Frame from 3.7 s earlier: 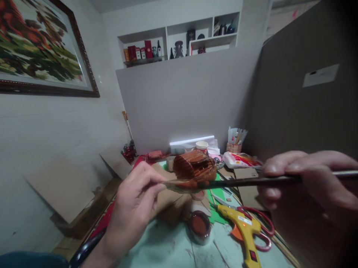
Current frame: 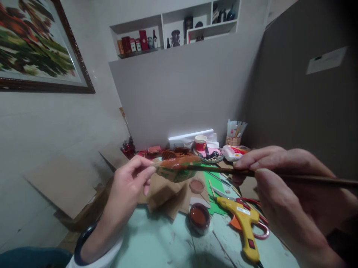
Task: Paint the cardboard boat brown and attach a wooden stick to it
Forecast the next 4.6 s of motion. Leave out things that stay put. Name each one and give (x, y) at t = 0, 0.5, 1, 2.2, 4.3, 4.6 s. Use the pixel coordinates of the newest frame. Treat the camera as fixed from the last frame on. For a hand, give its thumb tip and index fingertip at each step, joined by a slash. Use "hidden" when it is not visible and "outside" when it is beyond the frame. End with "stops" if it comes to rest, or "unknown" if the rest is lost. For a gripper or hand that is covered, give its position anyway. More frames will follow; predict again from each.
brown cardboard boat with canopy: (177, 164) (183, 168) (184, 169) (182, 164) (159, 167) (156, 172)
long dark-handled paintbrush: hidden (261, 175) (261, 177) (260, 183) hidden hidden
left hand: (155, 165)/(154, 171) (161, 168)/(161, 176) (162, 169)/(164, 177) (161, 169)/(165, 178) (146, 182)/(152, 185) (148, 190)/(154, 190)

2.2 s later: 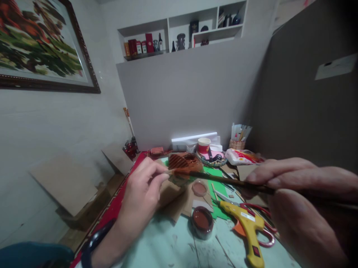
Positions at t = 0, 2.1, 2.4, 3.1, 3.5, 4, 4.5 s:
brown cardboard boat with canopy: (186, 167) (162, 169) (159, 173) (164, 175) (164, 175) (166, 176) (166, 178)
long dark-handled paintbrush: (267, 191) hidden hidden hidden (272, 211) (271, 209) (269, 209)
left hand: (165, 171)/(168, 180) (148, 183)/(154, 186) (150, 191)/(156, 192) (153, 193)/(158, 191) stops

